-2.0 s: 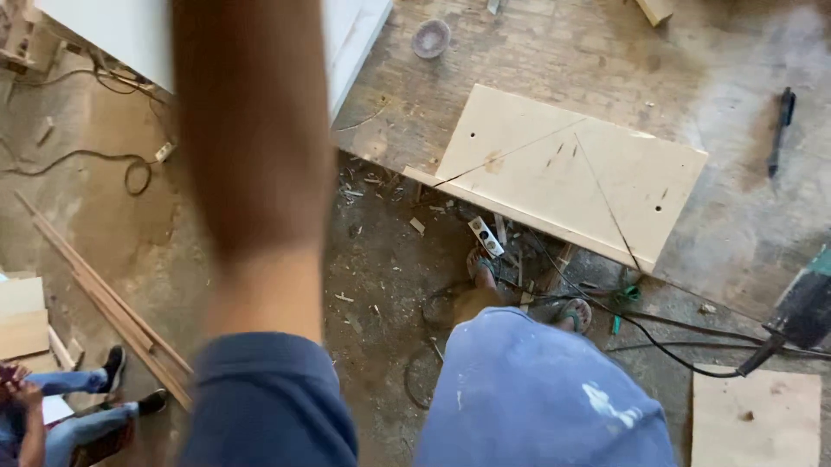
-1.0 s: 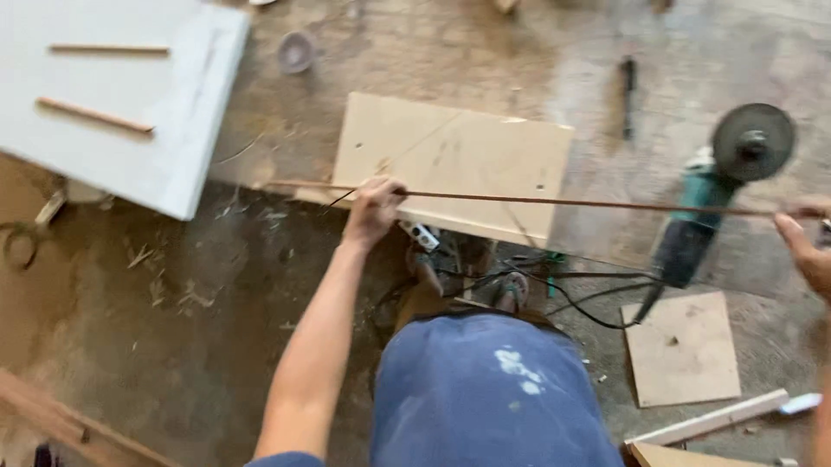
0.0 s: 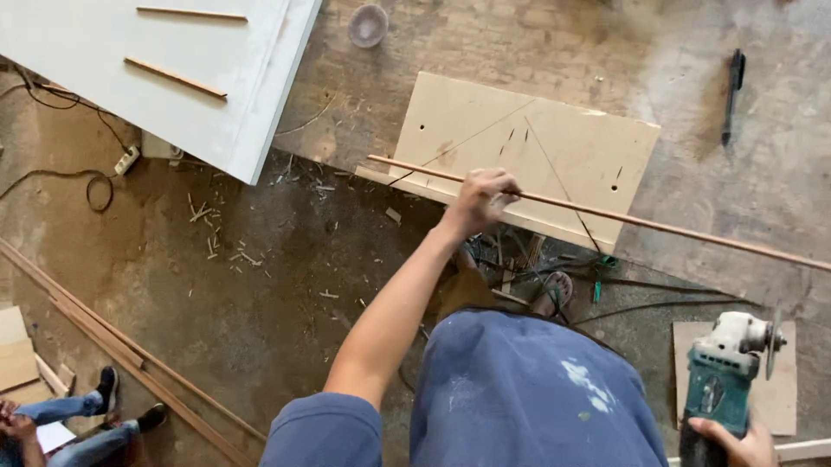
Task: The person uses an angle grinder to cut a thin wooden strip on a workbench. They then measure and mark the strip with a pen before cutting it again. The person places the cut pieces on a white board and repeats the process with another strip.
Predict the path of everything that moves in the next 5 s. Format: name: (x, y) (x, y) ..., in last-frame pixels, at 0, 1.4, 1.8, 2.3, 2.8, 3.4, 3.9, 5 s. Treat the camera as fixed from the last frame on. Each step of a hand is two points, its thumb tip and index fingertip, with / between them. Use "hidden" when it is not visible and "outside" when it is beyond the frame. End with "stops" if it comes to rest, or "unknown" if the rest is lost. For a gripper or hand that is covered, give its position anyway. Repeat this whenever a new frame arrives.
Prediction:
thin wooden strip: (571, 206) (580, 230) (588, 230) stops
teal angle grinder: (722, 383) (738, 367) (782, 341) outside outside outside outside outside
left hand: (521, 199)/(520, 197) (538, 215)/(535, 205) (671, 339)/(660, 327) (732, 401)/(767, 421) outside/(698, 439) outside outside (556, 221)/(550, 215)
right hand: (696, 420)/(713, 412) (702, 373)/(705, 350) (727, 332)/(718, 302) outside/(746, 256) outside/(762, 356) outside outside/(738, 456) outside

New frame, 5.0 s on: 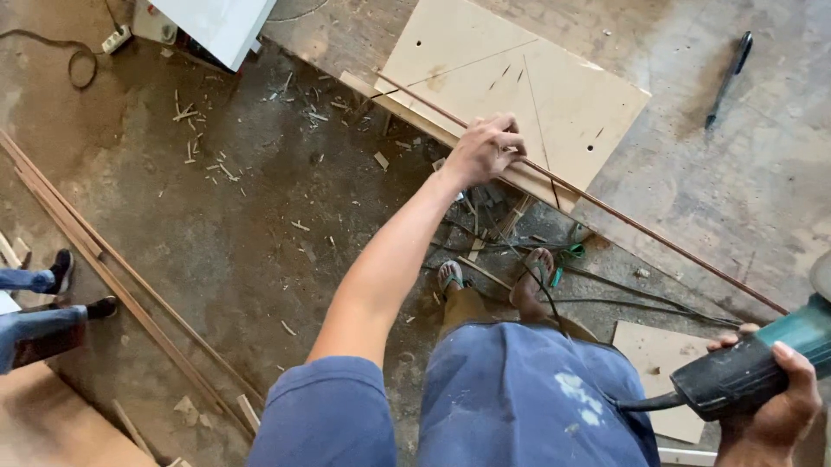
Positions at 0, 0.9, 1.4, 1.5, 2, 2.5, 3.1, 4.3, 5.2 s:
thin wooden strip: (558, 180) (619, 215) (557, 184) (557, 184) (556, 183) (564, 188) (568, 191) stops
teal angle grinder: (773, 353) (773, 319) (744, 328) (742, 323) (742, 311) (728, 294) (757, 271) (743, 273) (732, 261)
left hand: (526, 162)/(522, 155) (518, 166)/(523, 164) (531, 168)/(529, 165) (536, 170)/(530, 167) (546, 175)/(538, 174) (544, 173)/(542, 171) (542, 174)/(539, 170) stops
right hand: (782, 352)/(748, 331) (737, 336)/(717, 317) (735, 335)/(709, 318) (731, 331)/(707, 316) (730, 319)/(706, 309) (700, 312)/(699, 301) (733, 295)/(727, 282) (724, 297)/(716, 285) (710, 286)/(707, 275)

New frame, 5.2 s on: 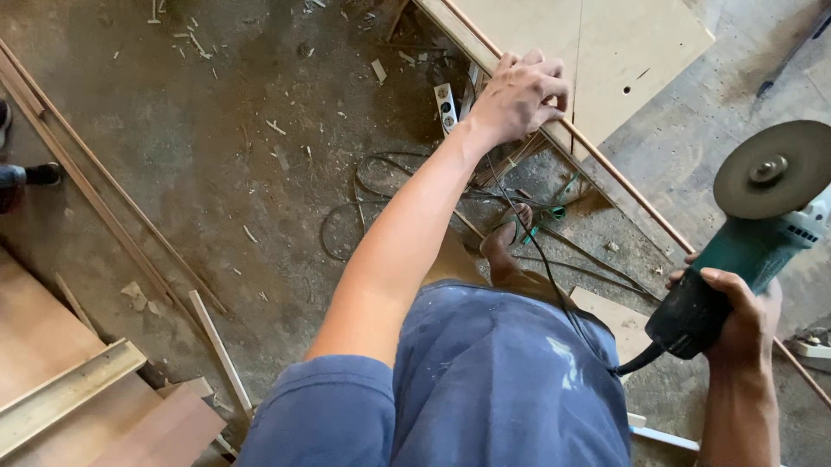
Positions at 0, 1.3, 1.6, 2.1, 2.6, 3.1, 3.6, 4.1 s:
thin wooden strip: (587, 145) (563, 119) stops
teal angle grinder: (740, 253) (625, 200) stops
left hand: (563, 118)/(557, 107) (538, 90)/(537, 108) (538, 92)/(539, 108) (544, 102)/(537, 104) (541, 101)/(539, 107) (539, 97)/(540, 107) (536, 97)/(540, 109) (546, 96)/(544, 106)
right hand: (708, 274)/(706, 263) (594, 227)/(613, 213) stops

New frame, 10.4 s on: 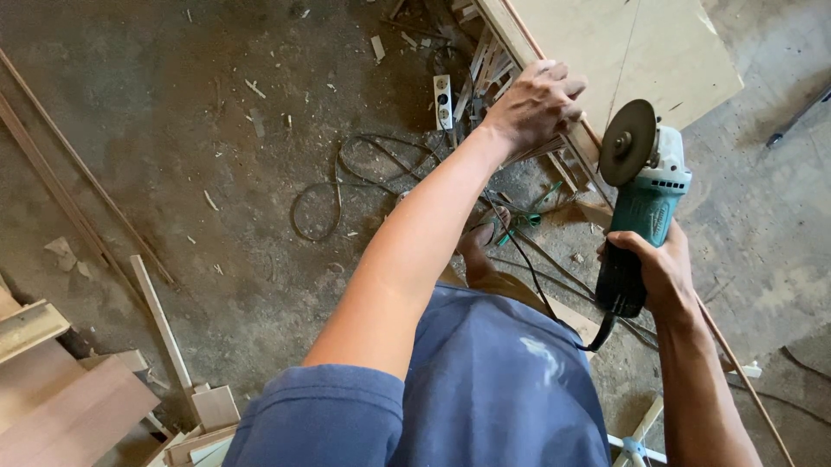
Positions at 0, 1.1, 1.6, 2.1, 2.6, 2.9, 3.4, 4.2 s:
thin wooden strip: (588, 130) (537, 54) (534, 53) (532, 54) (529, 42) (529, 42) (529, 42) (537, 61)
teal angle grinder: (643, 213) (741, 198) (817, 97) (793, 53) outside (624, 77) (694, 191) outside
left hand: (581, 110)/(562, 118) (568, 114)/(573, 119) (576, 119)/(572, 103) (563, 97)/(569, 86) (519, 34)/(503, 52) (481, 114)/(466, 109) (582, 189)/(557, 199) (562, 84)/(563, 74)
right hand: (612, 235)/(629, 225) (715, 230)/(693, 204) (792, 139)/(746, 119) (762, 90)/(731, 65) (601, 21)/(588, 20) (647, 112)/(627, 60) (662, 200)/(646, 182) outside/(823, 206)

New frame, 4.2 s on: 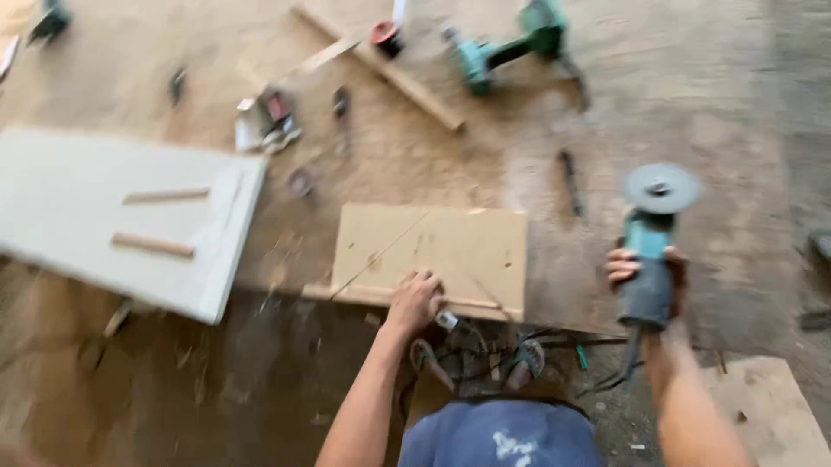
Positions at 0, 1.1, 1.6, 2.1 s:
thin wooden strip: (426, 297) (423, 297) (359, 357) (254, 305)
left hand: (445, 300)/(440, 294) (438, 298)/(441, 294) (378, 349)/(372, 345) (261, 309)/(262, 304)

